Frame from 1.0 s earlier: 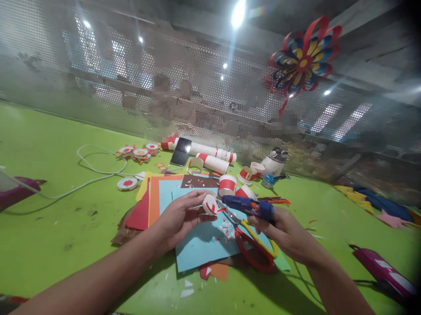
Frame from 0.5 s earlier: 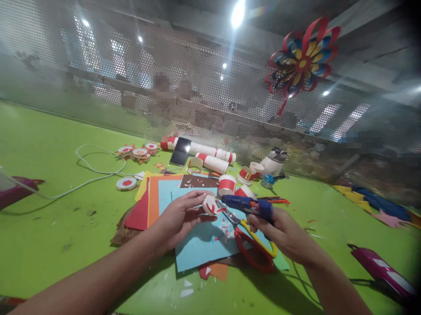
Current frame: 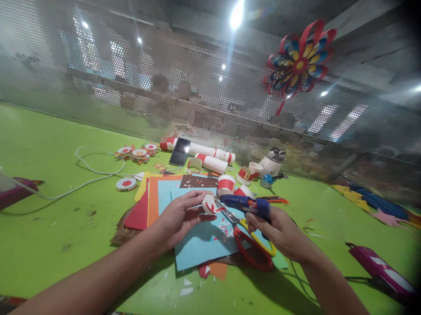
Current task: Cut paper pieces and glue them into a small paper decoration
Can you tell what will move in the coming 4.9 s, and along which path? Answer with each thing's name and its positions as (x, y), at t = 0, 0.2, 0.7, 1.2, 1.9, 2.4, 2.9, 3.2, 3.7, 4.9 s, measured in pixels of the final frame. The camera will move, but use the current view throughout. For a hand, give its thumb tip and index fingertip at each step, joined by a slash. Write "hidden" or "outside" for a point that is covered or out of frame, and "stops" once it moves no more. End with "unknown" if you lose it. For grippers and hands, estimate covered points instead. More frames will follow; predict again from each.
blue hot glue gun: (249, 206) (249, 205) (248, 206) (255, 201) (274, 196) (267, 203) (280, 218) stops
right hand: (247, 216)/(253, 228) (249, 216)/(252, 228) (247, 216)/(251, 228) (253, 211)/(256, 225) (272, 202)/(274, 200) (273, 211)/(266, 202) (238, 207)/(235, 212) (220, 212)/(220, 216) (219, 213)/(223, 220) (226, 210)/(226, 215)

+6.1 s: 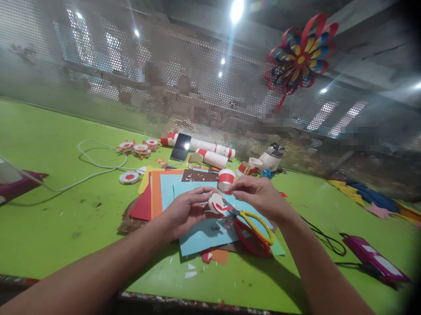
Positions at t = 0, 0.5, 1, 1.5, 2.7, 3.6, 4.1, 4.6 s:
right hand: (234, 194)/(228, 194) (230, 200)/(221, 188) (230, 201)/(220, 187) (228, 200)/(219, 190) (235, 186)/(236, 196) (227, 199)/(227, 205) (227, 200)/(225, 204) (233, 188)/(230, 190)

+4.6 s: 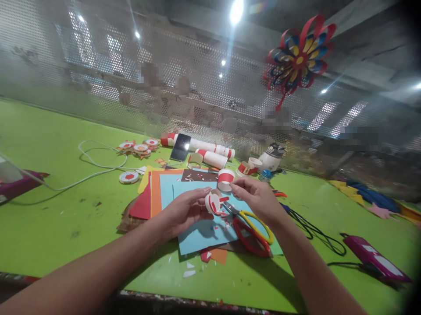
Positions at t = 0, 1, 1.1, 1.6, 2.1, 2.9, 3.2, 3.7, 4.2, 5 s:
blue hot glue gun: (284, 207) (284, 207) (284, 207) (284, 207) (280, 202) (270, 185) (244, 190) stops
round white and red paper decoration: (214, 203) (219, 204) (218, 203) (212, 198) (210, 196) stops
left hand: (210, 190)/(220, 195) (215, 198)/(225, 192) (214, 196)/(224, 192) (207, 190)/(215, 190) (207, 187)/(215, 189) stops
right hand: (232, 187)/(229, 189) (232, 202)/(234, 208) (230, 201)/(234, 209) (273, 182)/(274, 185) unknown

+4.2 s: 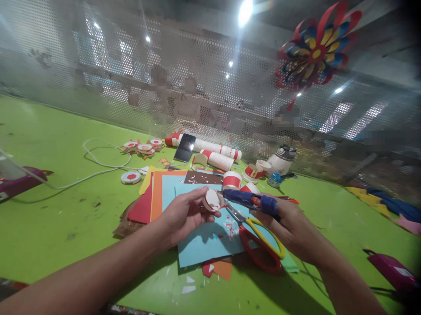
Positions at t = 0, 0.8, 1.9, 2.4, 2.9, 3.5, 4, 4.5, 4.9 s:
blue hot glue gun: (254, 201) (255, 202) (252, 200) (254, 200) (254, 200) (251, 201) (267, 190) (278, 196) (274, 203)
right hand: (254, 211)/(255, 216) (255, 211)/(261, 219) (251, 209)/(256, 217) (253, 209)/(257, 217) (252, 209)/(257, 216) (250, 210)/(254, 217) (264, 198)/(265, 201) (278, 203)/(279, 201) (278, 200)/(276, 196)

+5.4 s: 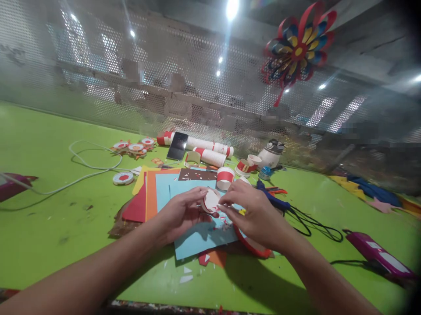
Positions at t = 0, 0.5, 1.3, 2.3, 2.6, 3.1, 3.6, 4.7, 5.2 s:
round white and red paper decoration: (211, 200) (212, 202) (213, 203) (216, 210) stops
left hand: (207, 193)/(214, 194) (209, 194)/(215, 198) (209, 195)/(216, 197) (213, 199)/(219, 205) (213, 199)/(219, 204) (214, 199)/(220, 207) stops
right hand: (222, 207)/(221, 210) (219, 212)/(221, 220) (228, 201)/(227, 203) (231, 211)/(232, 209) (232, 208)/(228, 209) (232, 204)/(224, 207) (233, 205)/(223, 206) (227, 200)/(227, 207) (226, 205)/(226, 210)

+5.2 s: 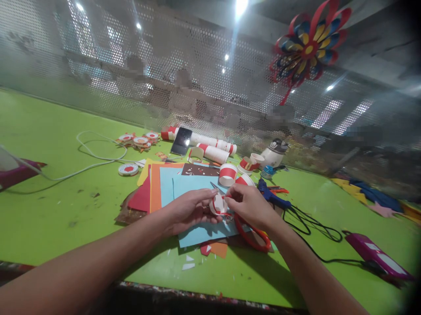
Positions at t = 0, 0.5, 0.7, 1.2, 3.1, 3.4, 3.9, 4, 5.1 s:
blue hot glue gun: (271, 196) (271, 196) (271, 196) (271, 196) (271, 196) (269, 194) (267, 193) (266, 193) (285, 181)
round white and red paper decoration: (220, 205) (220, 204) (217, 199) (213, 190) (211, 191) (213, 194) (213, 198) stops
left hand: (218, 191)/(224, 200) (218, 190)/(225, 200) (213, 186)/(220, 193) (208, 178)/(216, 189) (206, 180)/(212, 183) (209, 183)/(221, 183) (211, 182)/(225, 188) stops
right hand: (229, 199)/(229, 204) (228, 198)/(229, 203) (236, 188)/(236, 193) (236, 188)/(237, 197) unknown

